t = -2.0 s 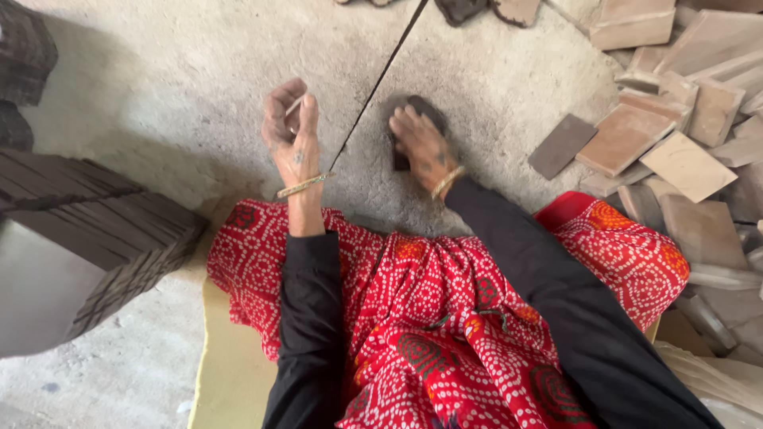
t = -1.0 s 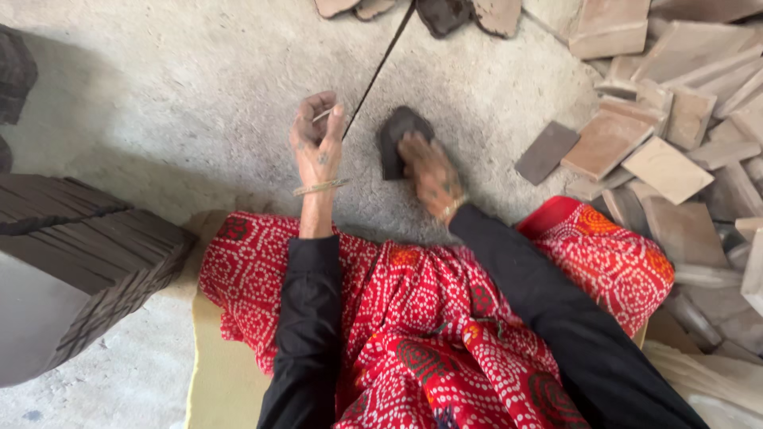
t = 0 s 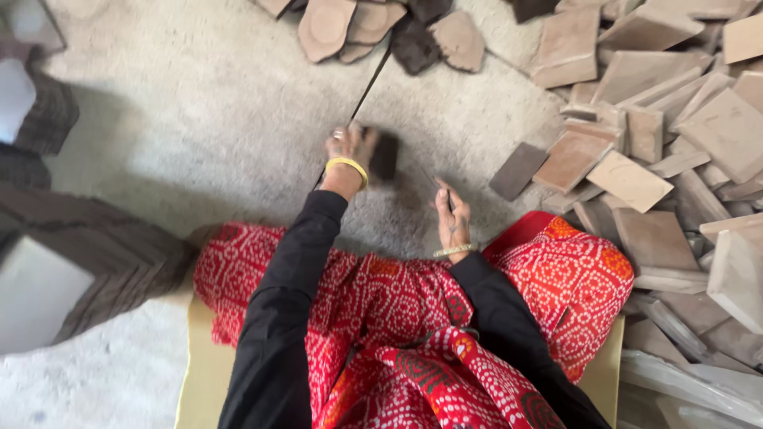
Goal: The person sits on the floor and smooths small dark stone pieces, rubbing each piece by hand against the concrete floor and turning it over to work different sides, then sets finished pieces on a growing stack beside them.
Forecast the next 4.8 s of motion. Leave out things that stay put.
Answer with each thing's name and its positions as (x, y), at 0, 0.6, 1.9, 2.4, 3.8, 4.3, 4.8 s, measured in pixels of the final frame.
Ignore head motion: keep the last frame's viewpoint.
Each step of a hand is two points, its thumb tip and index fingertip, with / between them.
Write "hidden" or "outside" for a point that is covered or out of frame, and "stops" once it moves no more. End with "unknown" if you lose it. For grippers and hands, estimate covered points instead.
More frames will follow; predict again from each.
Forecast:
dark pointed stone tile: (380, 155) (393, 168) (395, 172) (387, 180) (389, 179) (393, 178) (399, 169)
small grey sanding piece: (429, 179) (387, 179) (381, 166) (415, 163) (416, 150) (390, 147) (381, 154)
left hand: (374, 183)/(375, 131) (374, 204)/(358, 188) (380, 217)/(358, 190) (380, 220)/(359, 197) (386, 214)/(366, 194) (306, 142)/(305, 139) (272, 122)/(274, 129)
right hand: (443, 189)/(436, 177) (392, 214)/(385, 190) (390, 194)/(377, 171) (408, 197)/(410, 171) (405, 186)/(410, 160) (389, 186)/(384, 161) (394, 190)/(380, 168)

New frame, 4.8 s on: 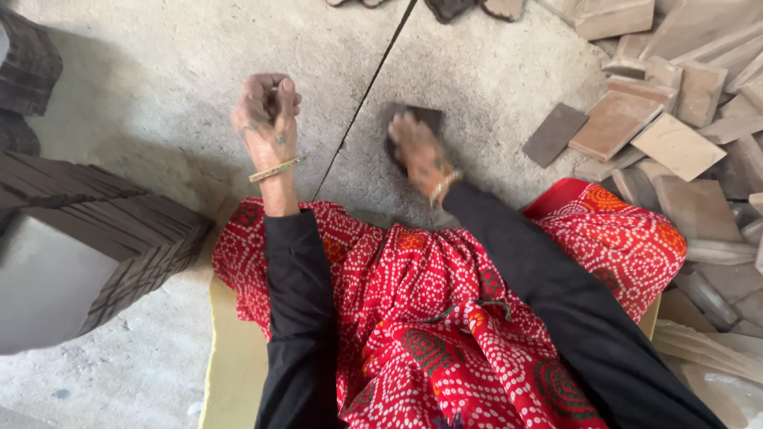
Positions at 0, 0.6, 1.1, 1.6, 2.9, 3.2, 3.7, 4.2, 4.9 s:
small grey sanding piece: (395, 114) (391, 151) (392, 104) (401, 112) (421, 138) (424, 103) (409, 118) (394, 134) hidden
left hand: (284, 77)/(285, 85) (292, 73)/(293, 80) (345, 108)/(344, 104) (384, 163)/(370, 152) (402, 174)/(392, 99) (397, 154)/(371, 91) (299, 84)/(264, 58) (294, 74)/(274, 60) (313, 75)/(302, 65)
right hand: (407, 154)/(393, 129) (400, 185)/(389, 159) (392, 148)/(386, 123) (414, 154)/(397, 125) (416, 175)/(417, 148) (415, 142)/(417, 115) (409, 150)/(405, 123) (396, 169)/(389, 144) (411, 144)/(406, 121)

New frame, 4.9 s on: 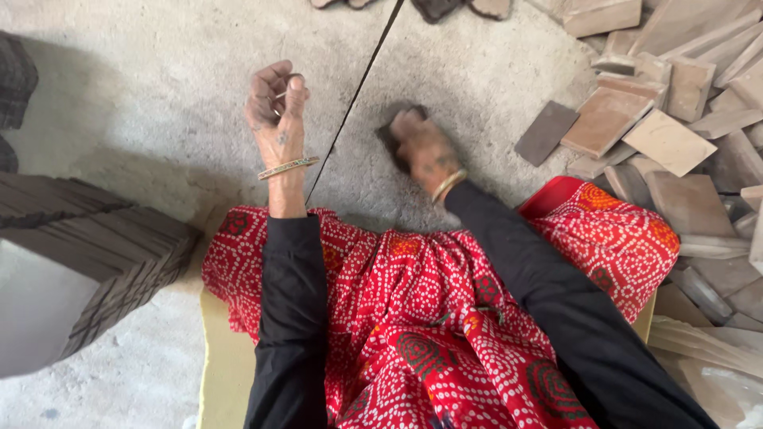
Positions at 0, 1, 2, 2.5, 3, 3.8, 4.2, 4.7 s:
dark pointed stone tile: (403, 138) (402, 137) (402, 142) (415, 158) (397, 131) stops
small grey sanding piece: hidden hidden hidden (450, 159) (445, 152) (389, 138) (382, 142) (378, 128)
left hand: (300, 79)/(289, 69) (297, 80)/(292, 72) (323, 88)/(317, 77) (389, 177)/(430, 133) (381, 133)/(373, 89) (220, 109)/(220, 100) (224, 110)/(224, 104) (237, 103)/(239, 100)
right hand: (403, 145)/(397, 122) (392, 144)/(385, 119) (402, 153)/(399, 128) (463, 177)/(455, 159) (457, 168)/(452, 150) (395, 172)/(387, 146) (392, 179)/(381, 154) (391, 167)/(380, 141)

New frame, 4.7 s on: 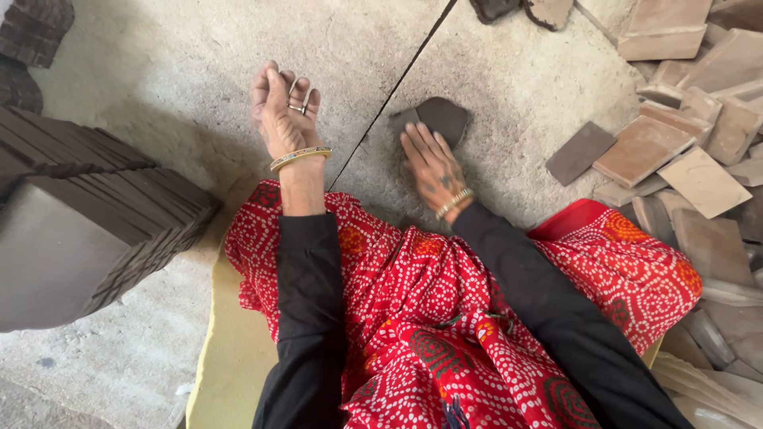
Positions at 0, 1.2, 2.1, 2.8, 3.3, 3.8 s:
small grey sanding piece: (405, 120) (401, 132) (409, 160) (399, 142) (389, 130) (390, 127)
left hand: (271, 75)/(272, 71) (283, 70)/(288, 77) (295, 62)/(300, 66) (398, 95)/(388, 75) (376, 75)/(362, 61) (342, 53)/(343, 46)
right hand: (412, 162)/(405, 134) (406, 175)/(406, 137) (419, 193)/(416, 162) (408, 180)/(406, 151) (399, 174)/(392, 145) (397, 167)/(389, 138)

